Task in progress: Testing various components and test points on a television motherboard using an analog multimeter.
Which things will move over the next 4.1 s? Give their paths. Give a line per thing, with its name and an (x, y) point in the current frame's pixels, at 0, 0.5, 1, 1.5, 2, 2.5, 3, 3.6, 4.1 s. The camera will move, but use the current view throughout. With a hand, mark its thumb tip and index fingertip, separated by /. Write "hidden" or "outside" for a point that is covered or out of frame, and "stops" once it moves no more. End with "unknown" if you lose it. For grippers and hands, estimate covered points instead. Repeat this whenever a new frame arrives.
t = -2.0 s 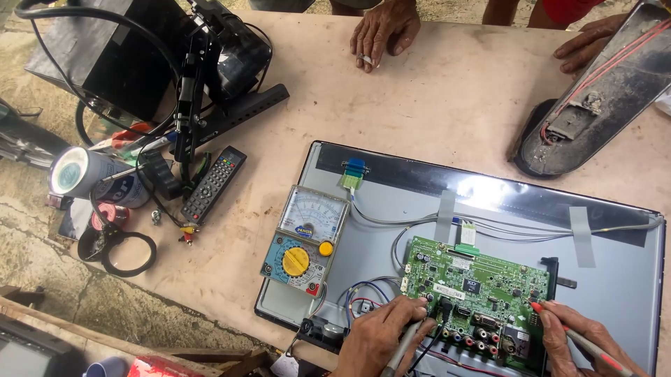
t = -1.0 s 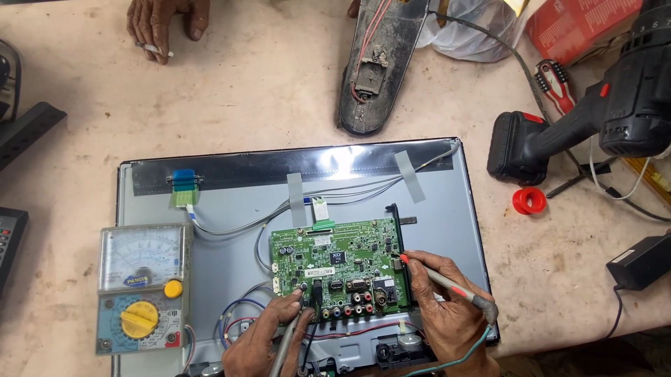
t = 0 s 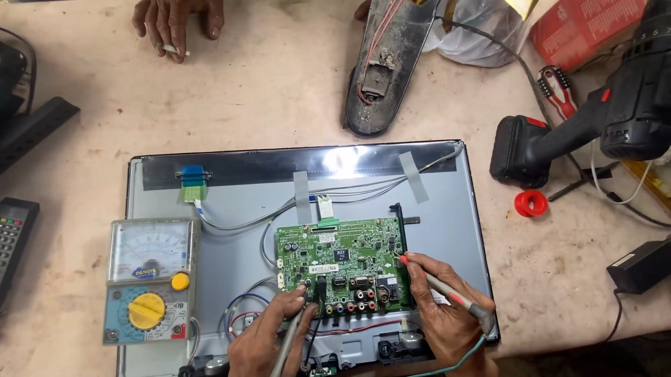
grey multimeter probe with red tip: (447, 291) (439, 289) (440, 283) (443, 287) (439, 289) (468, 286) (459, 282) (431, 279) (436, 274)
right hand: (411, 271)/(411, 256) (405, 272)/(405, 253) (407, 261)/(411, 249) (407, 260)/(408, 254) (405, 269)/(405, 255) (449, 268)/(440, 234) (437, 262)/(429, 236) (396, 267)/(391, 260) (401, 258)/(399, 259)

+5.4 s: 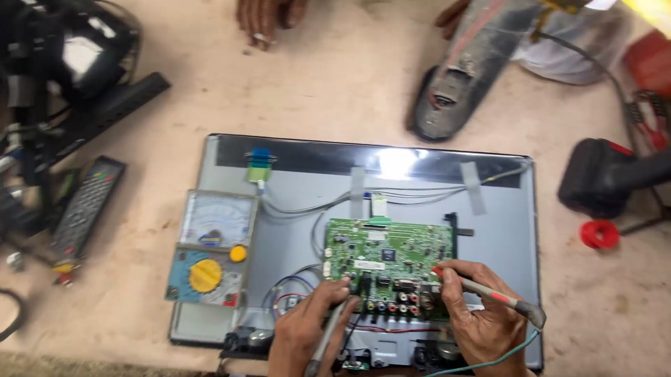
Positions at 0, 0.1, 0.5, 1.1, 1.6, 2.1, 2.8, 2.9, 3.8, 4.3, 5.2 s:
grey multimeter probe with red tip: (486, 291) (501, 301) (492, 298) (507, 291) (505, 290) (499, 291) (493, 296) (489, 294) (488, 290) (483, 273) (494, 277)
right hand: (449, 272)/(439, 269) (459, 278)/(451, 272) (451, 278)/(445, 274) (469, 272)/(456, 267) (467, 273)/(455, 265) (460, 275)/(453, 264) (452, 273)/(445, 268) (447, 274)/(445, 270) (444, 270)/(443, 265) (444, 265)/(435, 271) (453, 263)/(449, 261)

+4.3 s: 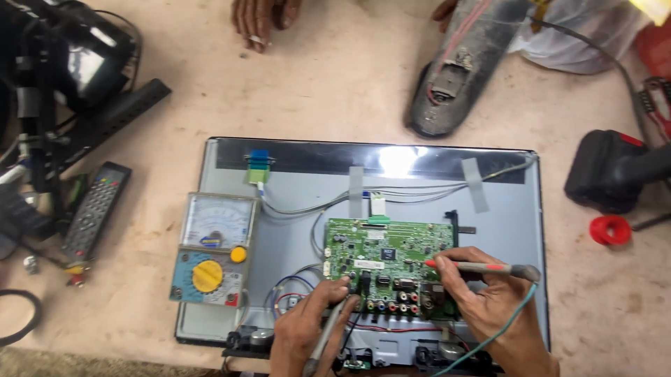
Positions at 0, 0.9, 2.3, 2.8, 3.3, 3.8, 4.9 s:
grey multimeter probe with red tip: (482, 268) (494, 272) (444, 236) (550, 269) (514, 284) (509, 284) (515, 280)
grey multimeter probe with black tip: (326, 333) (338, 332) (341, 333) (332, 325) (333, 314) (328, 313) (338, 332)
left hand: (358, 303)/(346, 292) (363, 300)/(354, 280) (360, 302)/(355, 294) (360, 308)/(348, 290) (358, 297)/(345, 283) (352, 299)/(343, 284) (363, 303)/(354, 292)
right hand: (442, 260)/(434, 267) (453, 258)/(449, 256) (423, 262)/(427, 244) (506, 247)/(499, 238) (476, 261)/(473, 251) (473, 261)/(467, 251) (474, 256)/(478, 250)

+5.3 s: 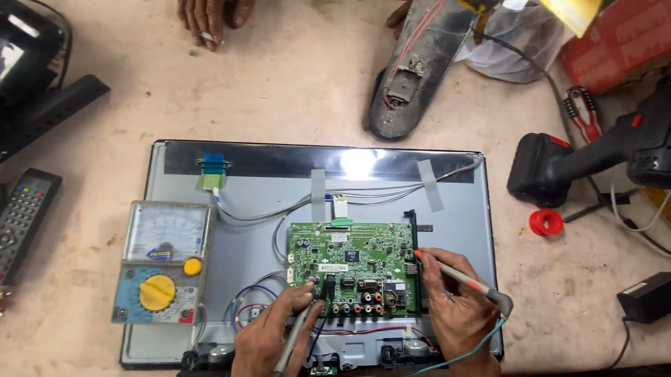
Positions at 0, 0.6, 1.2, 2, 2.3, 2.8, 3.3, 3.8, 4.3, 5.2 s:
grey multimeter probe with red tip: (461, 278) (463, 276) (463, 277) (465, 279) (463, 279) (460, 282) (482, 274) (449, 283) (449, 279) (468, 281)
grey multimeter probe with black tip: (294, 335) (300, 343) (298, 335) (294, 342) (293, 341) (294, 337) (307, 335) (304, 335) (316, 331) (306, 329)
left hand: (321, 310)/(309, 296) (323, 307)/(313, 299) (323, 307)/(315, 296) (323, 310)/(315, 289) (322, 309)/(313, 296) (323, 305)/(309, 294) (325, 309)/(317, 298) (331, 308)/(319, 288) (335, 305)/(326, 298) (332, 309)/(322, 290)
right hand: (428, 261)/(425, 252) (429, 253)/(431, 248) (428, 255)/(430, 248) (429, 257)/(431, 249) (427, 258)/(429, 248) (422, 262)/(426, 251) (446, 237)/(448, 221) (414, 263)/(415, 252) (411, 253)/(412, 252) (434, 257)/(435, 251)

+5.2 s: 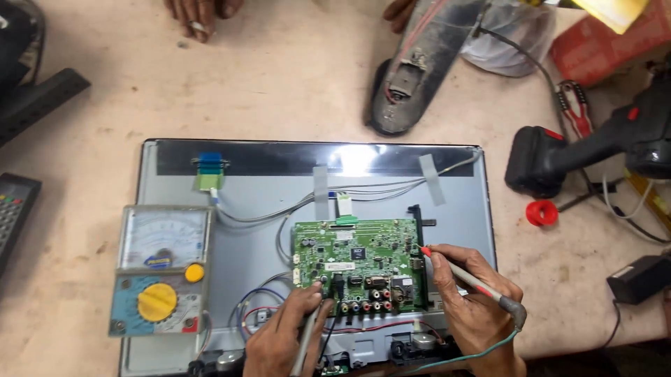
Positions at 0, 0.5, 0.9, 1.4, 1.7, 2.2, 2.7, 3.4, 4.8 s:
grey multimeter probe with red tip: (470, 280) (470, 283) (458, 282) (449, 280) (454, 282) (456, 296) (436, 303) (433, 290) (434, 281)
grey multimeter probe with black tip: (306, 335) (294, 325) (290, 332) (306, 345) (307, 346) (304, 343) (306, 343) (317, 337) (320, 333)
left hand: (332, 312)/(321, 294) (320, 306)/(309, 292) (317, 307)/(305, 295) (330, 311)/(320, 297) (332, 310)/(321, 303) (330, 308)/(320, 290) (333, 312)/(318, 297) (335, 307)/(325, 296) (336, 305)/(325, 288)
right hand: (435, 257)/(435, 250) (435, 263)/(432, 251) (421, 261)/(417, 249) (433, 290)/(419, 259) (420, 267)/(422, 248) (420, 275)/(426, 255) (405, 282)/(410, 262) (409, 274)/(413, 253) (413, 275)/(417, 253)

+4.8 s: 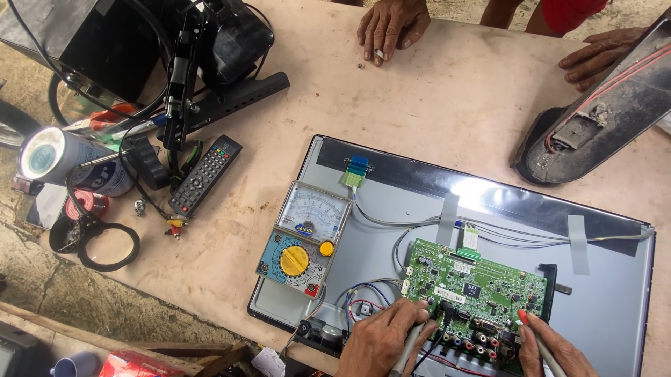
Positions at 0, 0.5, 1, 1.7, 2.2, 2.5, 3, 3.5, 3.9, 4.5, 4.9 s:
grey multimeter probe with red tip: (544, 352) (556, 376) outside outside (548, 365) outside outside (561, 369) (558, 367) outside outside
grey multimeter probe with black tip: (409, 346) (402, 345) (389, 340) (391, 343) (403, 346) (390, 340) (382, 334) (401, 348) (402, 347) (383, 342) (378, 338)
left hand: (432, 326)/(424, 306) (430, 333)/(422, 318) (418, 331)/(409, 314) (421, 334)/(413, 318) (430, 329)/(419, 322) (420, 333)/(409, 312) (410, 326)/(401, 310) (430, 330)/(419, 321) (432, 329)/(419, 323) (415, 333)/(405, 316) (408, 329)/(399, 313)
right hand: (519, 334)/(530, 313) (523, 334)/(529, 315) (557, 348)/(561, 336) (540, 340)/(546, 324) (525, 347)/(532, 328) (552, 344)/(554, 333) (542, 340)/(550, 326) (532, 341)/(542, 330) (532, 343)/(539, 330) (542, 344)/(547, 330) (549, 335)/(550, 321)

